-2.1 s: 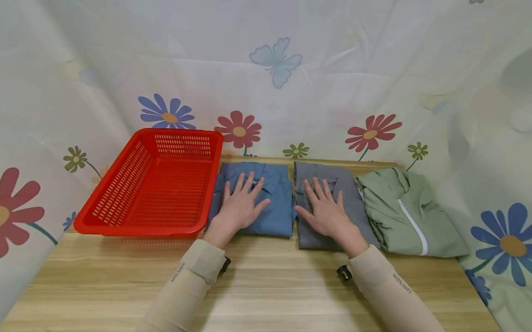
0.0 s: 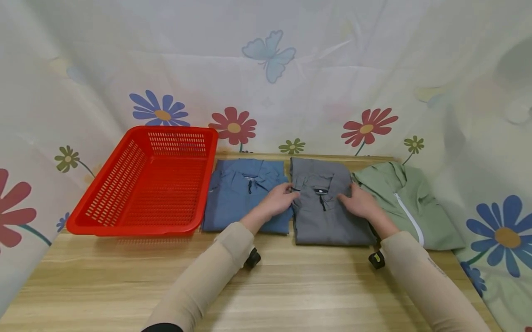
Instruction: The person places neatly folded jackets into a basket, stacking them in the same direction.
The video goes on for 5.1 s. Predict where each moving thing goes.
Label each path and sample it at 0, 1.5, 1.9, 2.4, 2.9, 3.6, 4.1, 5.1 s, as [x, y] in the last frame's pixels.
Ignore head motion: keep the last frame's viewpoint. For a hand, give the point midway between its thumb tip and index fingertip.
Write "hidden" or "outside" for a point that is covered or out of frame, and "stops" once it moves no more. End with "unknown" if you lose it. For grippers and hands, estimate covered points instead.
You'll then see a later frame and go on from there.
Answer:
gray folded jacket: [327, 201] [327, 201] [326, 201] [325, 203] [324, 204] [319, 198] [308, 196] [261, 189]
left hand: [290, 187] [287, 184] [287, 185] [288, 187] [284, 184] [278, 175] [267, 174] [225, 166]
right hand: [338, 188] [340, 188] [342, 187] [345, 189] [343, 187] [341, 178] [329, 175] [290, 165]

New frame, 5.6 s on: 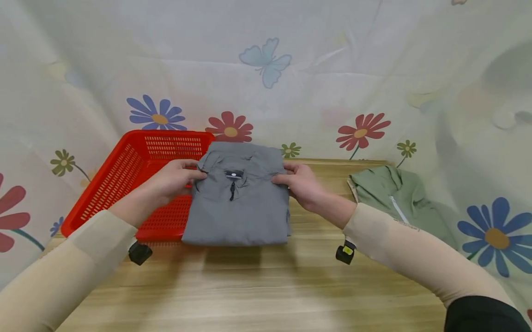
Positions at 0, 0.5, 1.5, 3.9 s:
gray folded jacket: [239, 194] [217, 190] [180, 186] [152, 190]
left hand: [205, 168] [186, 166] [154, 165] [150, 168]
right hand: [266, 171] [249, 165] [214, 158] [232, 187]

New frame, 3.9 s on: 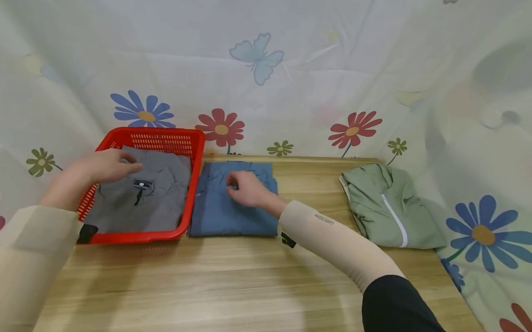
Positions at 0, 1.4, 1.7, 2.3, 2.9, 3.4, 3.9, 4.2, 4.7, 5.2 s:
blue folded jacket: [234, 199] [245, 198] [253, 200] [264, 202] [267, 203] [266, 203] [266, 201] [267, 201] [269, 203] [270, 204]
left hand: [136, 167] [211, 176] [226, 178] [241, 193] [232, 192] stops
right hand: [223, 186] [248, 194] [254, 195] [265, 198] [283, 192] [294, 197] [295, 194] stops

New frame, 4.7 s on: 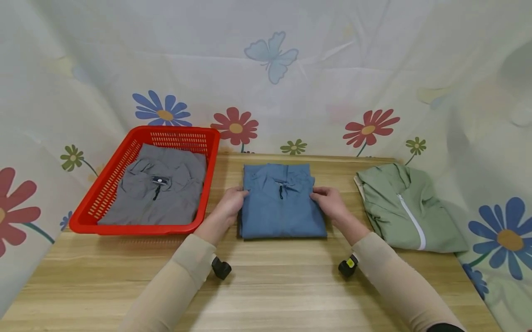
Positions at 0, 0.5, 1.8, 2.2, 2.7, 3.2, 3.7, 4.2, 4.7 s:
blue folded jacket: [281, 201] [283, 202] [290, 210] [291, 207] [282, 196] [263, 187] [241, 180] [219, 179] [204, 178]
left hand: [241, 189] [243, 189] [251, 194] [251, 188] [241, 177] [221, 168] [201, 163] [181, 159] [166, 161]
right hand: [306, 190] [307, 191] [312, 193] [310, 187] [305, 176] [288, 164] [268, 159] [248, 158] [234, 158]

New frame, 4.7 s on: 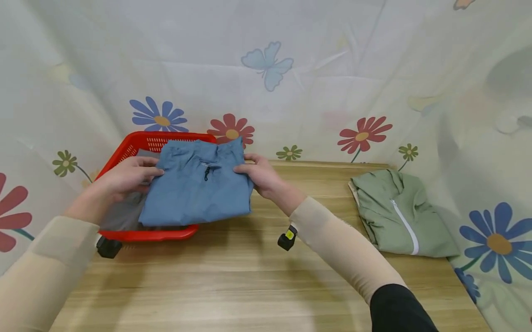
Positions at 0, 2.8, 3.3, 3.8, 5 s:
blue folded jacket: [200, 183] [154, 193] stops
right hand: [231, 162] [196, 171] [204, 182] [219, 199] [281, 208]

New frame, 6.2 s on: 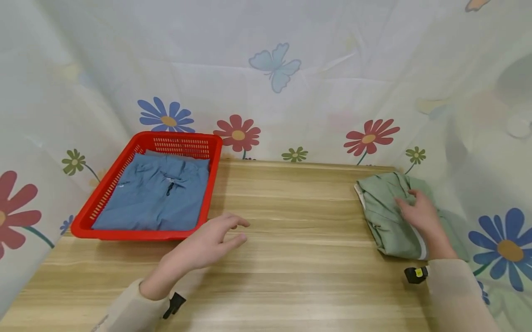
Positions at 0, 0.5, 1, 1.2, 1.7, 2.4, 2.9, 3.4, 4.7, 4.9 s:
green folded jacket with white zipper: [406, 216] [405, 216] [397, 216] [390, 216] [367, 218] [335, 219] [312, 220] [307, 220] [295, 220] [295, 220]
left hand: [245, 230] [251, 238] [253, 238] [254, 239] [258, 237] [259, 230] [262, 225] [261, 222] [254, 206] [253, 205]
right hand: [395, 192] [396, 201] [385, 203] [377, 203] [358, 205] [329, 208] [310, 212] [335, 203] [324, 209] [324, 210]

